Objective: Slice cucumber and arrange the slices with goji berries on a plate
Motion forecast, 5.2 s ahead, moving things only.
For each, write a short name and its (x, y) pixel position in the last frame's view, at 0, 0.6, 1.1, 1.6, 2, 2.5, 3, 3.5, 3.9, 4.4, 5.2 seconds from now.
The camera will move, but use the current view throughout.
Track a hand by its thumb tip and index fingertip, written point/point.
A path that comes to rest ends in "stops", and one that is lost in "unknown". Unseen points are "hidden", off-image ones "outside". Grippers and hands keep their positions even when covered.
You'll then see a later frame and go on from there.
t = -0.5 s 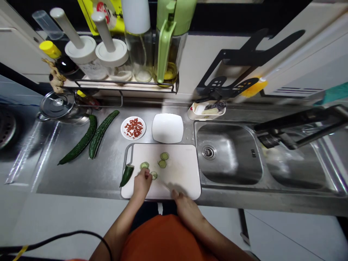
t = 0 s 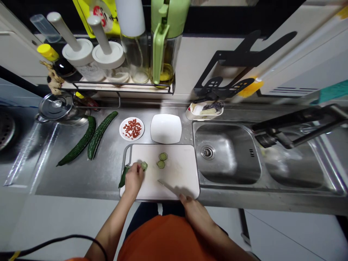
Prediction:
round cucumber slice: (161, 165) (161, 165) (162, 164) (163, 165) (157, 172) (157, 172) (157, 172) (157, 172) (151, 168) (144, 165) (143, 165)
left hand: (140, 168)/(141, 168) (155, 167)/(154, 164) (158, 166)/(158, 164) (159, 166)/(160, 164) (153, 173)/(154, 171) (153, 173)/(153, 175) (152, 172)/(153, 175) (152, 172)/(154, 175) (149, 171)/(149, 173) (141, 165)/(139, 165) (161, 159)/(160, 157)
right hand: (192, 207)/(180, 199) (191, 206)/(180, 199) (191, 206)/(179, 197) (190, 205)/(179, 197) (193, 205)/(183, 199) (185, 198)/(176, 190) (184, 199)/(176, 192) (184, 201)/(175, 193) (190, 203)/(179, 196) (190, 203)/(180, 196) (190, 203)/(179, 193)

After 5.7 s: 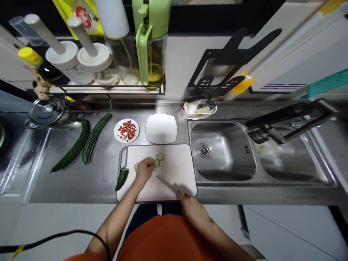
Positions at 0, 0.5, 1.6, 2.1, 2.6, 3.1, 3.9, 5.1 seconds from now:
round cucumber slice: (156, 163) (154, 174) (154, 174) (153, 174) (140, 167) stops
round cucumber slice: (160, 157) (160, 157) (160, 157) (160, 157) (160, 157) (160, 157) (161, 159) (155, 173)
left hand: (154, 164)/(154, 166) (150, 176)/(152, 173) (150, 175)/(151, 174) (150, 174)/(151, 175) (136, 167)/(135, 168) (151, 159)/(150, 155) (159, 159)/(160, 158) (150, 174)/(152, 176)
right hand: (189, 203)/(178, 197) (188, 201)/(179, 195) (181, 196)/(172, 192) (189, 203)/(180, 199) (188, 203)/(179, 198) (188, 202)/(178, 196) (189, 202)/(178, 194) (183, 199)/(174, 193)

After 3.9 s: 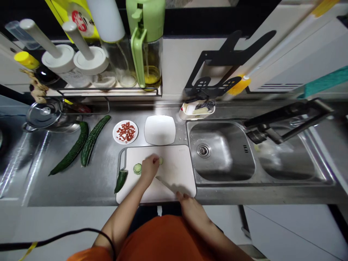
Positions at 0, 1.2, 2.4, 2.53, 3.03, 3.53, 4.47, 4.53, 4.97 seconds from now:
kitchen knife with black handle: (171, 188) (167, 187) (171, 191) (171, 192) (172, 193) (172, 191) (176, 191) (177, 191) (184, 195)
round cucumber slice: (160, 160) (154, 175) (139, 168) stops
thin partial cucumber slice: (155, 165) (155, 165) (155, 165) (155, 165) (155, 165) (156, 165) (177, 162) (178, 162) (188, 161)
left hand: (158, 161)/(159, 160) (149, 175)/(151, 177) (139, 172)/(140, 174) (135, 171)/(136, 171) (152, 167)/(152, 164) (153, 167)/(154, 166) unknown

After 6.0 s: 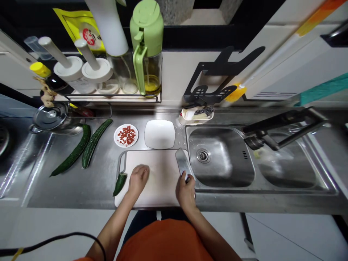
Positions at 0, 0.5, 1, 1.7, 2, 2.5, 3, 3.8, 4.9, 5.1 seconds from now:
kitchen knife with black handle: (184, 169) (183, 164) (177, 166) stops
white squarish plate: (160, 134) (160, 134) (159, 134) (160, 165) stops
round cucumber slice: (137, 172) (137, 172) (137, 172) (137, 172) (137, 172) (137, 172) (138, 171) (138, 171) (157, 174) (160, 169)
left hand: (146, 171)/(149, 170) (146, 153)/(144, 149) (149, 144)/(147, 143) (148, 178)/(146, 177) (148, 180)/(146, 178) (146, 178)/(144, 176) (136, 174)/(136, 169) (137, 173)/(137, 173) (156, 170)/(156, 171) (158, 166)/(157, 163)
right hand: (183, 182)/(185, 171) (182, 178)/(181, 168) (175, 139)/(173, 137) (179, 169)/(177, 163) (178, 171)/(179, 165) (177, 172)/(179, 167) (177, 172)/(179, 168) (178, 171)/(180, 166) (160, 174)/(158, 176) (164, 170)/(161, 169)

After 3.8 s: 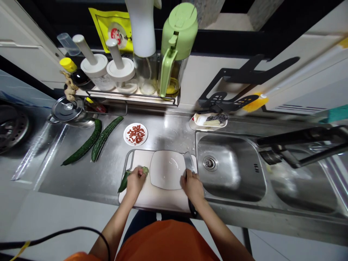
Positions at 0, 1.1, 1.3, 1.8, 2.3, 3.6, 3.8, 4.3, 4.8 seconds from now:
round cucumber slice: (145, 171) (165, 177) (167, 172) (170, 160) (168, 159) (168, 155) stops
left hand: (144, 173)/(143, 173) (164, 173)/(163, 173) (166, 169)/(164, 165) (167, 155)/(170, 156) (166, 154)/(167, 151) (164, 167)/(169, 159) (164, 167)/(170, 159) (152, 164)/(155, 158) (142, 172)/(143, 166)
right hand: (185, 177)/(187, 171) (168, 177)/(166, 179) (172, 173)/(169, 172) (173, 161)/(173, 159) (172, 160)/(172, 159) (172, 172)/(168, 163) (172, 172)/(168, 163) (172, 173)/(169, 165) (170, 178)/(167, 171)

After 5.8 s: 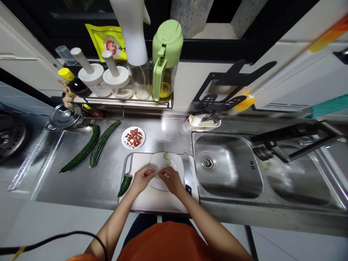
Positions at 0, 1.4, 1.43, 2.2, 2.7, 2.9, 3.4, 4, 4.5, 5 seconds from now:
round cucumber slice: (157, 174) (168, 160) stops
left hand: (156, 172)/(155, 172) (163, 161)/(163, 159) (163, 161)/(163, 159) (163, 161)/(162, 157) (163, 161)/(165, 160) (163, 161)/(165, 161) (149, 165)/(151, 162) (140, 176)/(142, 172) stops
right hand: (160, 173)/(159, 175) (171, 156)/(170, 158) (171, 156)/(170, 158) (171, 156)/(170, 157) (170, 157)/(168, 157) (170, 157)/(168, 157) (174, 160)/(171, 160) (173, 179)/(170, 180) (172, 182)/(168, 183) (169, 182)/(165, 182)

